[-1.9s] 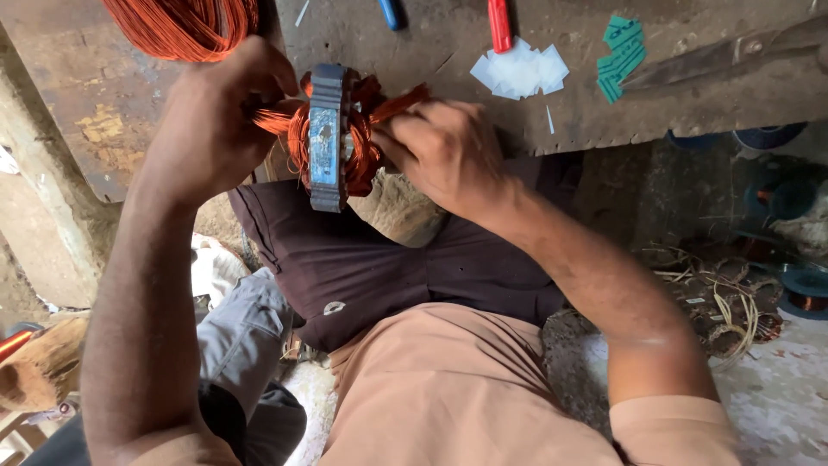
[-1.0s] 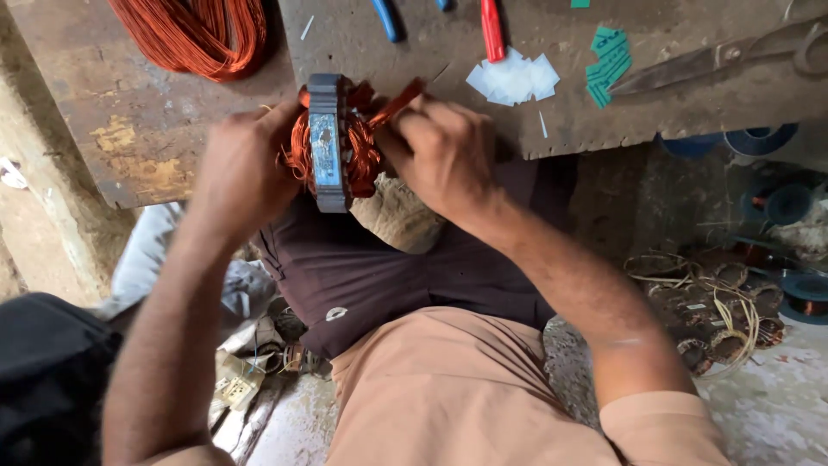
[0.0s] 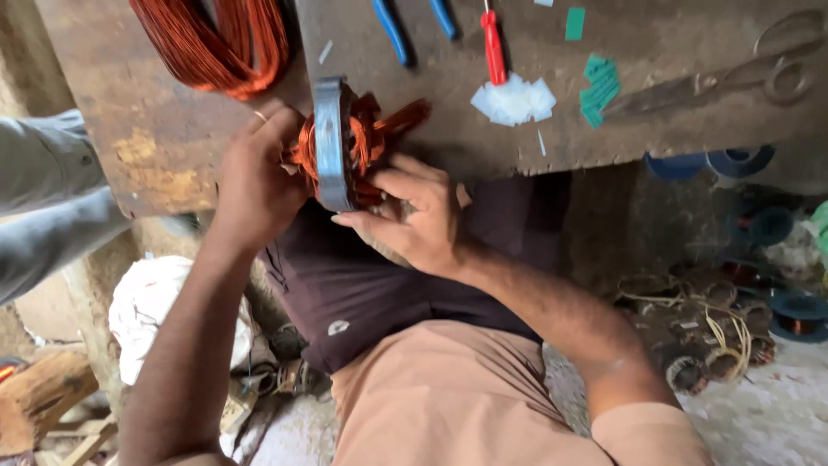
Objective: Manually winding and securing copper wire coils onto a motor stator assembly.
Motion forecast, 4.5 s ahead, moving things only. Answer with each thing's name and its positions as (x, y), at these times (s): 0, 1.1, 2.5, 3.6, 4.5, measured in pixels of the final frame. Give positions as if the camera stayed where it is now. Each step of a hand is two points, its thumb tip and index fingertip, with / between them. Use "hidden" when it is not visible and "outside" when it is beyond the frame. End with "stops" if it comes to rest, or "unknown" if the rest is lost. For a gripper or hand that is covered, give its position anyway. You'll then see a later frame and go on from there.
motor stator with copper windings: (335, 144) (357, 139) stops
left hand: (324, 161)/(307, 147) (302, 155)/(341, 103) (307, 154)/(354, 115) (315, 146)/(349, 111) (338, 149)/(355, 108)
right hand: (346, 215)/(356, 186) (409, 151)/(404, 129) (407, 133)/(404, 144) (420, 157)/(424, 138) (399, 164)/(396, 151)

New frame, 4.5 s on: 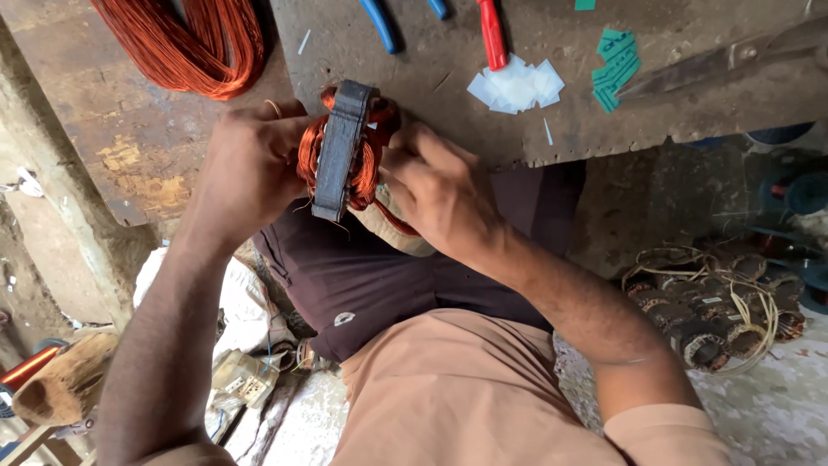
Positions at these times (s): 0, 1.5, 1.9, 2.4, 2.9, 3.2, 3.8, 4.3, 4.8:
motor stator with copper windings: (340, 151) (328, 157) (330, 154) (338, 154) (335, 143) (313, 161) (296, 164) stops
left hand: (327, 159)/(340, 116) (285, 158)/(316, 103) (307, 156)/(322, 92) (304, 147)/(339, 94) (326, 145)/(327, 98) (317, 133)/(315, 91) (296, 130)/(294, 84) (328, 145)/(314, 108) (320, 134)/(301, 104)
right hand: (390, 171)/(386, 159) (378, 169)/(385, 162) (387, 166)/(388, 165) (440, 173)/(422, 160) (439, 172)/(423, 156) (370, 118)/(314, 84) (434, 182)/(425, 140) (428, 179)/(412, 163) (480, 199)/(461, 181)

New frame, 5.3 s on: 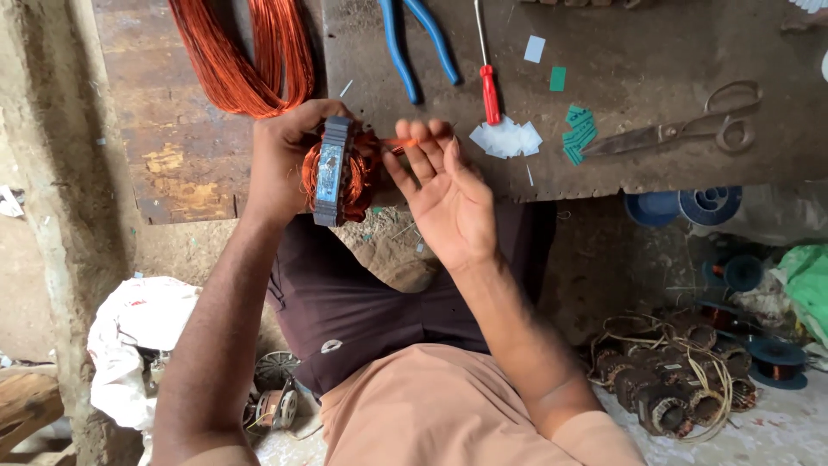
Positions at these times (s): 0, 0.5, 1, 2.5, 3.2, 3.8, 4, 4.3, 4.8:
motor stator with copper windings: (335, 171) (351, 180) (347, 178) (346, 180) (341, 177) stops
left hand: (358, 144)/(350, 119) (365, 157)/(362, 122) (363, 152)/(356, 115) (359, 181)/(364, 163) (330, 179)/(349, 157) (335, 176)/(347, 165) (335, 177)/(348, 165) (318, 181)/(339, 163) (326, 175)/(338, 167)
right hand: (455, 147)/(434, 122) (411, 203)/(402, 203) (392, 200)/(384, 190) (390, 189)/(381, 177) (385, 179)/(394, 183) (376, 179)/(383, 176) stops

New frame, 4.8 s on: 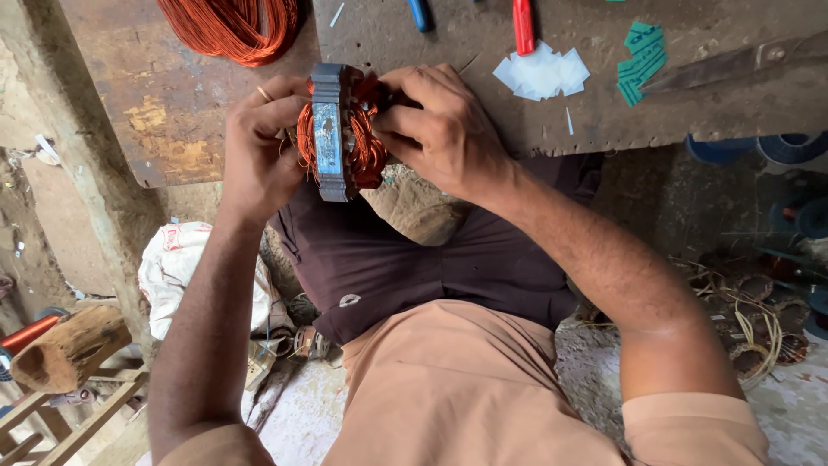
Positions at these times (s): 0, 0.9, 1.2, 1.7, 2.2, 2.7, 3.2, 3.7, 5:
motor stator with copper windings: (334, 132) (324, 132) (338, 131) (328, 127) (335, 132) (340, 133) (337, 137) (339, 130) (352, 129)
left hand: (322, 127)/(334, 116) (318, 137)/(320, 99) (327, 140)/(342, 110) (337, 118)/(299, 71) (342, 128)/(344, 65) (343, 126)/(348, 59) (334, 133)/(354, 71) (344, 127)/(344, 53) (442, 237)/(443, 217)
right hand: (380, 138)/(381, 123) (372, 140)/(374, 123) (380, 136)/(385, 111) (382, 121)/(377, 105) (392, 124)/(399, 129) (399, 147)/(419, 143) (387, 143)/(407, 144) (480, 119)/(470, 118) (462, 239)/(465, 220)

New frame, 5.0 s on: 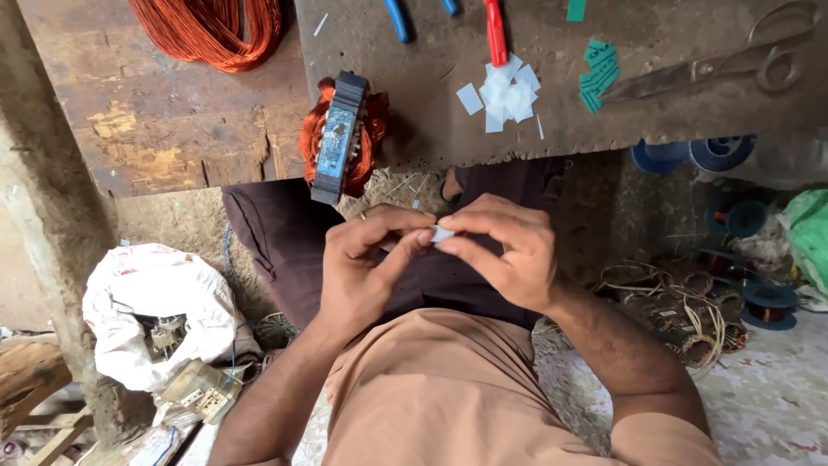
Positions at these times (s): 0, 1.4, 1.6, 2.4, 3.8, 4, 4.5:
motor stator with copper windings: (339, 137) (339, 143) (332, 139) (333, 140) (323, 130) (323, 132) (335, 128)
left hand: (428, 240)/(428, 222) (335, 127)/(325, 82) (334, 127)/(329, 86) (323, 122)/(325, 88) (321, 125)/(322, 98) (326, 125)/(323, 89) (346, 126)/(343, 50)
right hand: (447, 242)/(450, 224) (384, 148)/(392, 152) (385, 147)/(396, 155) (382, 138)/(389, 137) (382, 140)/(367, 137) (383, 144)/(364, 137) (383, 141)/(394, 139)

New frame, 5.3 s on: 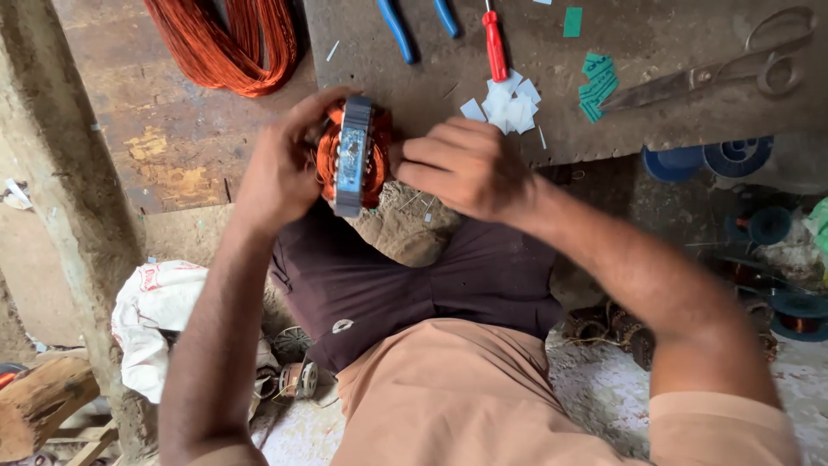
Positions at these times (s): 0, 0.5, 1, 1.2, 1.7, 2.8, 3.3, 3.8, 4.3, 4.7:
motor stator with copper windings: (352, 155) (345, 166) (347, 166) (347, 165) (352, 166) (353, 170) (355, 168) (355, 174) (358, 175) (366, 150)
left hand: (359, 162)/(356, 95) (313, 160)/(340, 109) (331, 136)/(341, 107) (337, 134)/(342, 107) (341, 131)/(357, 106) (318, 160)/(351, 107) (350, 143)/(337, 99) (332, 145)/(336, 106) (323, 153)/(339, 91) (366, 156)/(369, 79)
right hand: (407, 174)/(406, 174) (370, 146)/(389, 125) (384, 149)/(384, 132) (386, 146)/(383, 128) (413, 153)/(400, 143) (374, 150)/(380, 109) (403, 112)/(376, 31) (401, 144)/(400, 140) (366, 237)/(380, 211) (437, 156)/(426, 141)

